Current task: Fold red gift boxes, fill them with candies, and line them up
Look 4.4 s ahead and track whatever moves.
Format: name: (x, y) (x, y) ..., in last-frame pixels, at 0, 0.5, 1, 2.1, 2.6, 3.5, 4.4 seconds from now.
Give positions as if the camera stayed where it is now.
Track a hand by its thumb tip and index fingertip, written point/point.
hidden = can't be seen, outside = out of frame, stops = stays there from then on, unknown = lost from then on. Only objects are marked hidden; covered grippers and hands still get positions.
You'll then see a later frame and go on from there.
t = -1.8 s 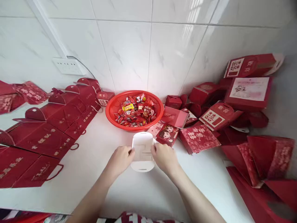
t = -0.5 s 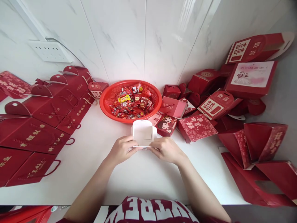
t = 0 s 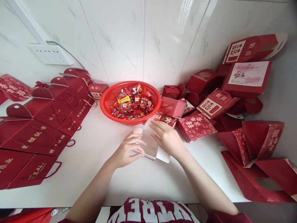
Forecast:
red gift box with rounded flaps: (149, 144) (148, 143) (143, 138) stops
red candy packet with gold emblem: hidden hidden hidden hidden hidden (137, 98) (141, 118)
left hand: (144, 154)/(144, 155) (146, 153)/(146, 156) (144, 147)/(144, 149) (116, 94)/(116, 93) (122, 99)/(121, 99) (135, 99)/(134, 99) (143, 115)/(141, 118)
right hand: (152, 134)/(148, 128) (145, 130)/(145, 134) (150, 137)/(150, 144) (186, 96)/(183, 103) (174, 97)/(172, 103) (156, 107)/(153, 107) (144, 115)/(142, 112)

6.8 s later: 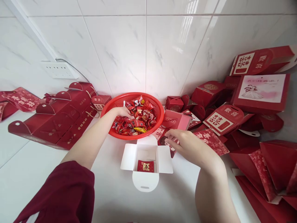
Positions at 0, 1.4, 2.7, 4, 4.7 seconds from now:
red candy packet with white label: hidden (146, 129) (144, 159) (140, 155) (147, 157)
left hand: (134, 119)/(132, 117) (142, 126)/(144, 129) (137, 128)/(138, 128) (120, 122)/(119, 124) (120, 123)/(120, 124)
right hand: (168, 138)/(168, 141) (154, 128)/(156, 130) (154, 154)/(150, 159) (145, 159)/(148, 163) (151, 145)/(154, 151)

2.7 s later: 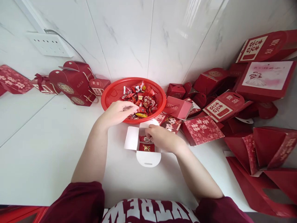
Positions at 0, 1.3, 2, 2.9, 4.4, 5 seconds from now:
red gift box with rounded flaps: (148, 142) (148, 142) (148, 142) (148, 142) (154, 143) (153, 144)
small red wrapped candy: hidden hidden (120, 104) (157, 113) (158, 142) hidden
left hand: (139, 109)/(140, 110) (120, 106)/(118, 108) (120, 107)/(120, 108) (149, 116)/(157, 113) (133, 141)/(138, 133) (148, 162)/(152, 141)
right hand: (155, 136)/(151, 140) (145, 140)/(148, 144) (153, 127)/(155, 132) (155, 117)/(149, 107) (183, 135)/(182, 130) (158, 165)/(161, 136)

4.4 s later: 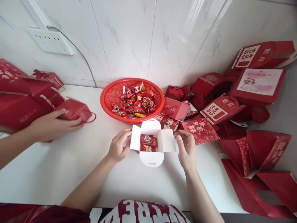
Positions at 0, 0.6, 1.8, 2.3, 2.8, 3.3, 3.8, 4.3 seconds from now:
red gift box with rounded flaps: (151, 142) (150, 143) (149, 148) (148, 148) (144, 150) (137, 147) stops
left hand: (130, 140)/(135, 133) (145, 161)/(149, 140) (142, 151)/(144, 131) (143, 150)/(148, 136) (141, 152)/(149, 138) (142, 159)/(145, 146) (138, 159)/(137, 155) (139, 158)/(140, 141)
right hand: (180, 135)/(179, 131) (154, 165)/(158, 135) (154, 152)/(150, 142) (154, 152)/(148, 143) (153, 157)/(149, 145) (152, 158)/(145, 149) stops

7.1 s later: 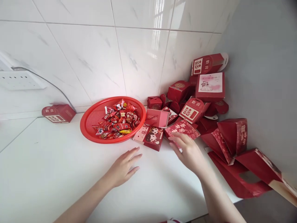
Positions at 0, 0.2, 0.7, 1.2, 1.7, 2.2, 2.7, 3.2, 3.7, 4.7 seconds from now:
pinkish-red gift box with cord handles: (157, 118) (157, 118) (157, 118) (164, 108) (131, 187) (124, 168) (126, 166) (128, 166) (129, 164) (133, 162)
left hand: (136, 166)/(143, 156) (142, 169)/(148, 156) (142, 169)/(147, 156) (143, 169)/(147, 156) (118, 185)/(135, 153) (116, 164)/(120, 146) (114, 160)/(105, 168) (119, 163)/(115, 171) (122, 170)/(122, 166) (126, 175)/(123, 177)
right hand: (172, 144)/(168, 140) (174, 133)/(171, 130) (159, 126)/(160, 107) (165, 121)/(172, 96) (149, 182)/(129, 154) (138, 166)/(131, 162) (138, 159)/(144, 163) (140, 158)/(141, 157) (136, 159)/(139, 157) (140, 174)/(146, 177)

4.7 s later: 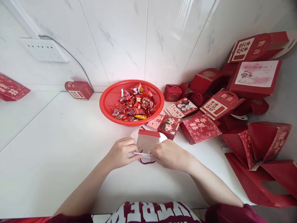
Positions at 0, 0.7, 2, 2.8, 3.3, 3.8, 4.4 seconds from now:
pinkish-red gift box with cord handles: (148, 144) (148, 153) (146, 148) (144, 148) (147, 145) stops
left hand: (140, 154)/(137, 155) (141, 167)/(133, 162) (134, 145)/(133, 148) (134, 141)/(136, 142) (119, 99)/(118, 99) (131, 103)/(128, 104) (134, 98)/(132, 98)
right hand: (154, 156)/(159, 160) (152, 140)/(152, 139) (151, 141)/(155, 143) (152, 139)/(155, 142) (171, 118)/(171, 125) (175, 115)/(177, 124) (170, 113)/(173, 122)

